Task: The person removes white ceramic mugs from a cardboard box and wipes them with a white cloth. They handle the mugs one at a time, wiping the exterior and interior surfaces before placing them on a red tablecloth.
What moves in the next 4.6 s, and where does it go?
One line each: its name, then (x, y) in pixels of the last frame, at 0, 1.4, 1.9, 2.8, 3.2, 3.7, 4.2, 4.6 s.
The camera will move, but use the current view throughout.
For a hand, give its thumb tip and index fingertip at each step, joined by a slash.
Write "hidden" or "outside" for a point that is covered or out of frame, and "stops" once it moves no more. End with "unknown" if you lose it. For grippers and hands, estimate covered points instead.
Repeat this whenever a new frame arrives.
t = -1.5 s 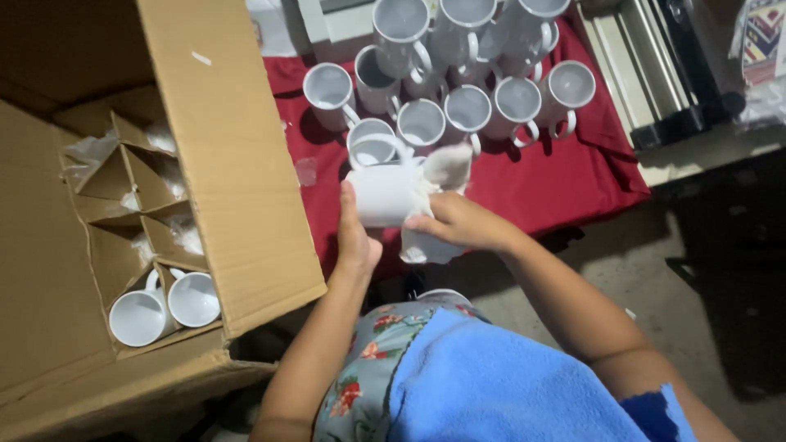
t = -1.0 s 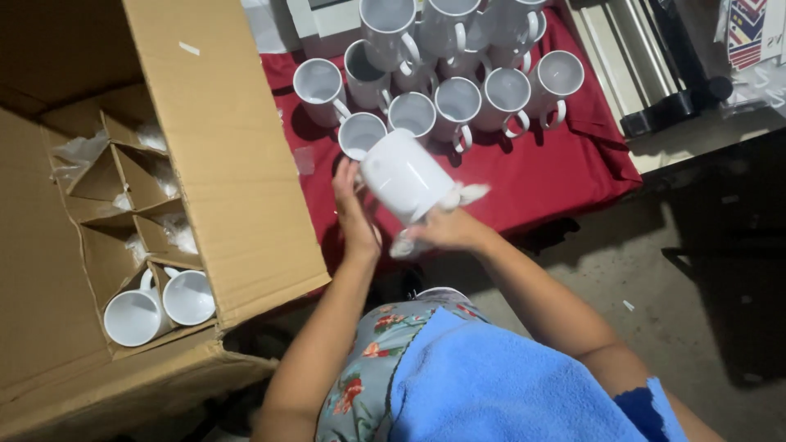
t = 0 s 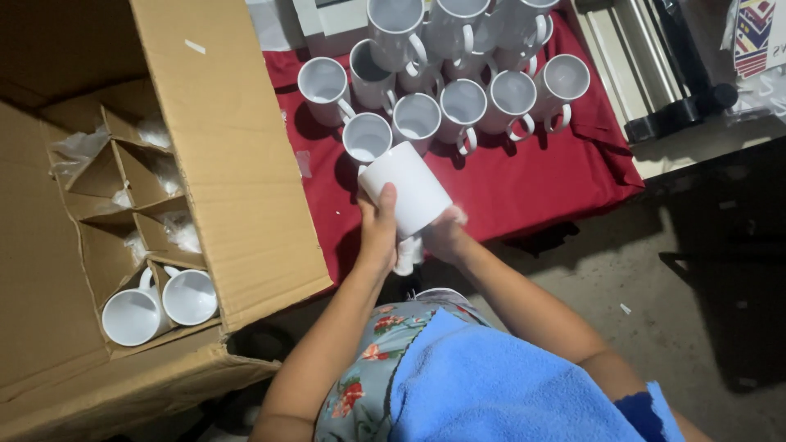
white ceramic mug: (405, 189) (383, 185) (380, 189) (404, 188) (425, 178) (354, 72) (349, 54) (344, 46)
white cloth: (411, 248) (439, 214) (468, 197) (414, 215) stops
left hand: (389, 188)/(370, 174) (338, 175)/(386, 164) (335, 181)/(380, 168) (368, 187)/(389, 177) (385, 190)/(394, 185) (366, 209)/(364, 192) (370, 213)/(373, 198) (391, 216)/(391, 197)
right hand: (431, 201)/(402, 184) (430, 167)/(416, 162) (423, 161)/(435, 163) (438, 194)/(427, 177) (453, 183)/(442, 185) (376, 76)/(378, 93) (366, 57)/(373, 72) (362, 42)/(367, 66)

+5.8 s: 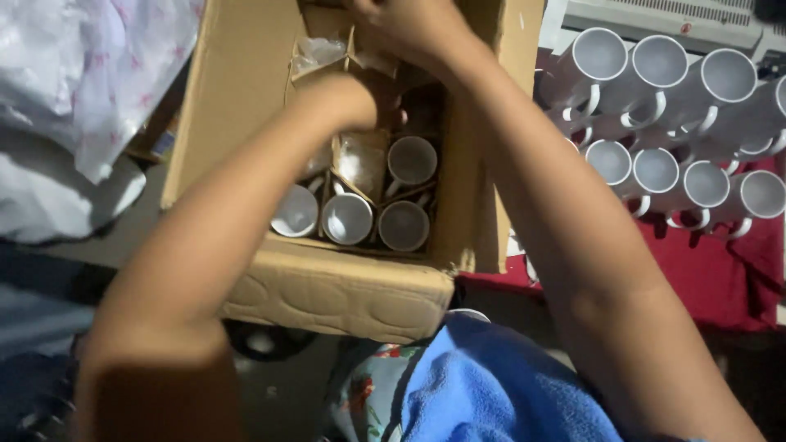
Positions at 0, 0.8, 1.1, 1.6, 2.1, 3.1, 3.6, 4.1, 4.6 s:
white ceramic mug: (411, 162) (398, 156) (398, 153) (394, 55) (507, 16) (548, 210) (485, 205) (494, 205) (502, 187)
white cloth: (519, 252) (519, 252) (519, 252) (519, 252) (519, 252) (519, 252) (526, 257) (588, 216) (561, 217)
brown cardboard box flap: (510, 104) (469, 89) (470, 93) (488, 135) stops
left hand: (408, 124)/(403, 108) (388, 180)/(384, 166) (381, 172)/(382, 167) (369, 52)/(367, 56) (487, 98)/(492, 78) (504, 181)/(549, 190) (455, 184)/(500, 190) (461, 184)/(499, 192) (494, 184)/(513, 186)
right hand: (354, 2)/(367, 6) (370, 32)/(383, 31) (374, 37)/(388, 35) outside (574, 69)/(553, 6) (603, 223)/(581, 168) (540, 232)/(533, 212) (610, 233)/(609, 215) (518, 264)/(526, 258)

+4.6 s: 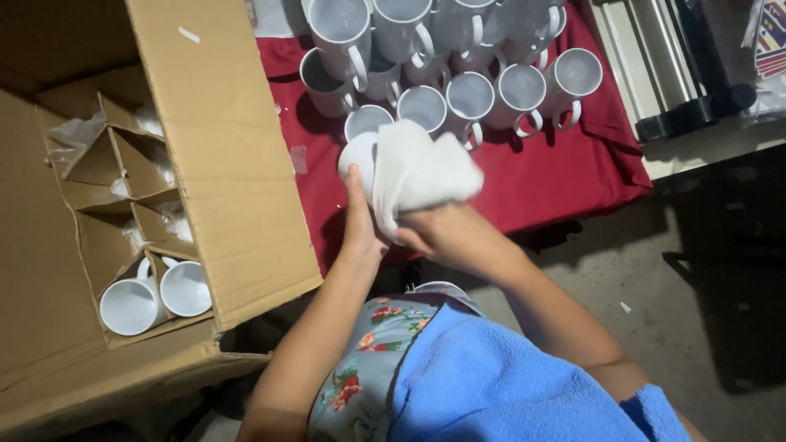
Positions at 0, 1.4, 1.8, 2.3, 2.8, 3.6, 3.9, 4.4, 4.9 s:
white ceramic mug: (365, 163) (396, 172) (395, 172) (413, 167) (418, 169) (405, 168) (372, 158) (378, 161) (396, 164)
white cloth: (420, 172) (458, 192) (459, 183) (484, 183) (486, 186) (414, 248) (440, 199) (493, 190) (425, 224)
left hand: (347, 168)/(377, 156) (380, 173)/(354, 156) (390, 177)/(340, 150) (403, 183)/(351, 151) (391, 186)/(356, 154) (355, 174)/(364, 143) (298, 167)/(349, 144) (296, 170)/(359, 139) (337, 204)/(354, 155)
right hand: (399, 239)/(409, 226) (400, 202)/(390, 177) (402, 198)/(391, 180) (409, 209)/(397, 184) (404, 208)/(401, 180) (435, 198)/(408, 169) (468, 198)/(449, 149) (522, 179)/(497, 144) (460, 182)/(423, 162)

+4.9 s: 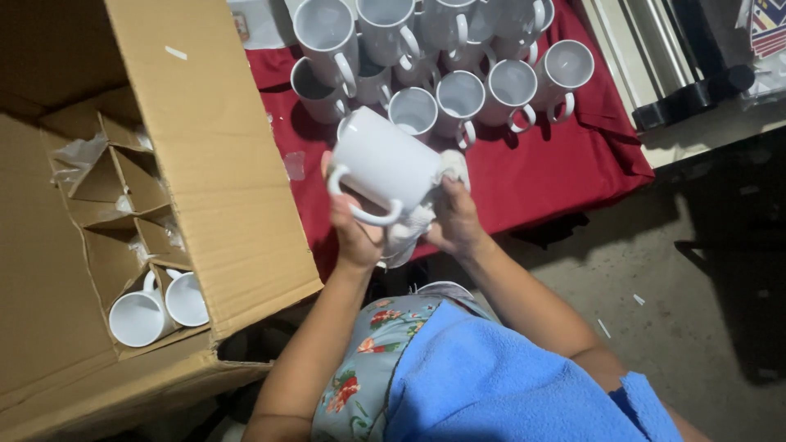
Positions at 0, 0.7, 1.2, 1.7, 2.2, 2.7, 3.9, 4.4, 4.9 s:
white ceramic mug: (384, 163) (421, 160) (427, 163) (429, 160) (423, 162) (421, 162) (424, 167) (430, 164) (400, 186)
white cloth: (418, 221) (457, 196) (484, 172) (494, 165) (490, 167) (493, 169) (491, 175) (441, 232) (464, 154)
left hand: (327, 205)/(343, 157) (401, 179)/(408, 161) (405, 184)/(405, 172) (410, 185)/(409, 170) (401, 187)/(400, 176) (397, 184)/(396, 168) (389, 191)/(383, 184) (367, 180)/(365, 169) (361, 174)/(367, 157)
right hand: (449, 177)/(412, 159) (440, 172)/(423, 153) (441, 171)/(425, 158) (442, 171)/(428, 162) (433, 173)/(420, 167) (427, 176)/(417, 172) (437, 167)/(425, 162) (455, 152)/(433, 146) (448, 164)/(447, 157)

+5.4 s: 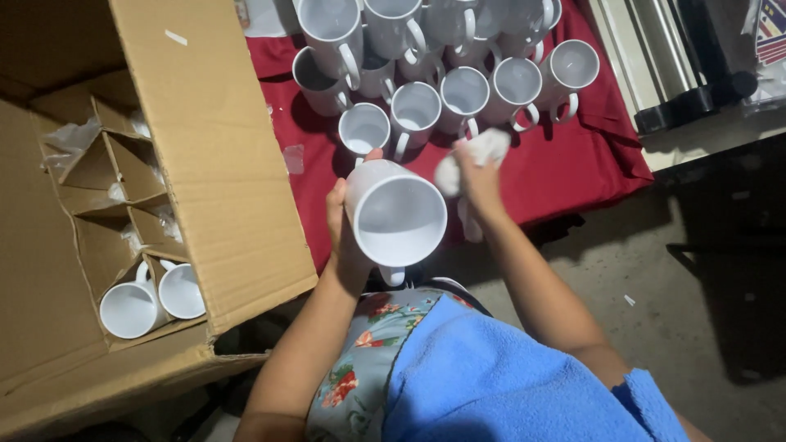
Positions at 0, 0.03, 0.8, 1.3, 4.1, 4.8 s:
white ceramic mug: (395, 212) (396, 211) (415, 162) (452, 82) (427, 53) (427, 53)
white ceramic mug: (182, 291) (182, 291) (182, 291) (182, 291) (239, 263) (182, 239)
white cloth: (470, 162) (464, 167) (382, 168) stops
left hand: (338, 179)/(378, 153) (338, 179)/(379, 153) (360, 191)/(344, 169) (376, 196)/(378, 189) (208, 245)/(211, 238) (126, 226)/(124, 219)
right hand: (459, 148)/(451, 155) (447, 155)/(441, 163) (451, 159)/(444, 166) (478, 79)/(478, 93) unknown

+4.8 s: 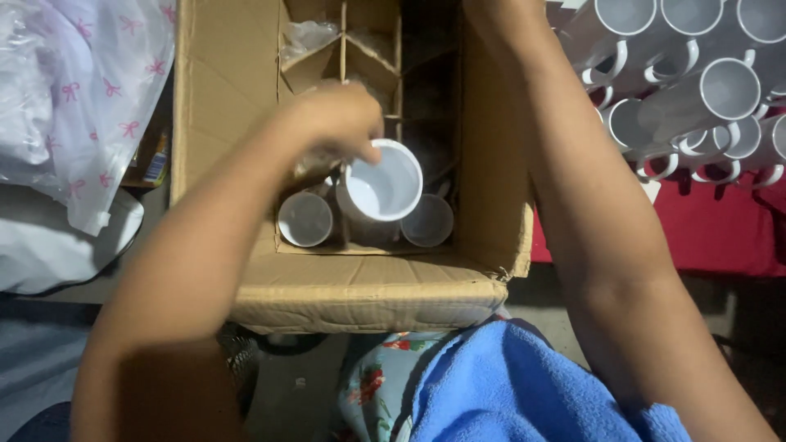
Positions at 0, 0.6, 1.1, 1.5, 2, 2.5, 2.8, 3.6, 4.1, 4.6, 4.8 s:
white ceramic mug: (379, 184) (486, 28) (691, 145) (638, 199) (620, 178) (651, 177) (654, 195) (686, 202) stops
white cloth: (648, 190) (648, 190) (648, 190) (627, 244) (645, 236) (737, 198) (687, 263) (675, 260) (744, 250) stops
left hand: (372, 158)/(365, 149) outside/(357, 25) (484, 148)/(515, 145) (514, 198)/(542, 220) (540, 212)/(529, 204) (578, 215)/(591, 179) (596, 229)/(605, 213) (638, 218)/(656, 200) (629, 219)/(640, 204) (639, 219)/(653, 206) (624, 204)/(631, 196)

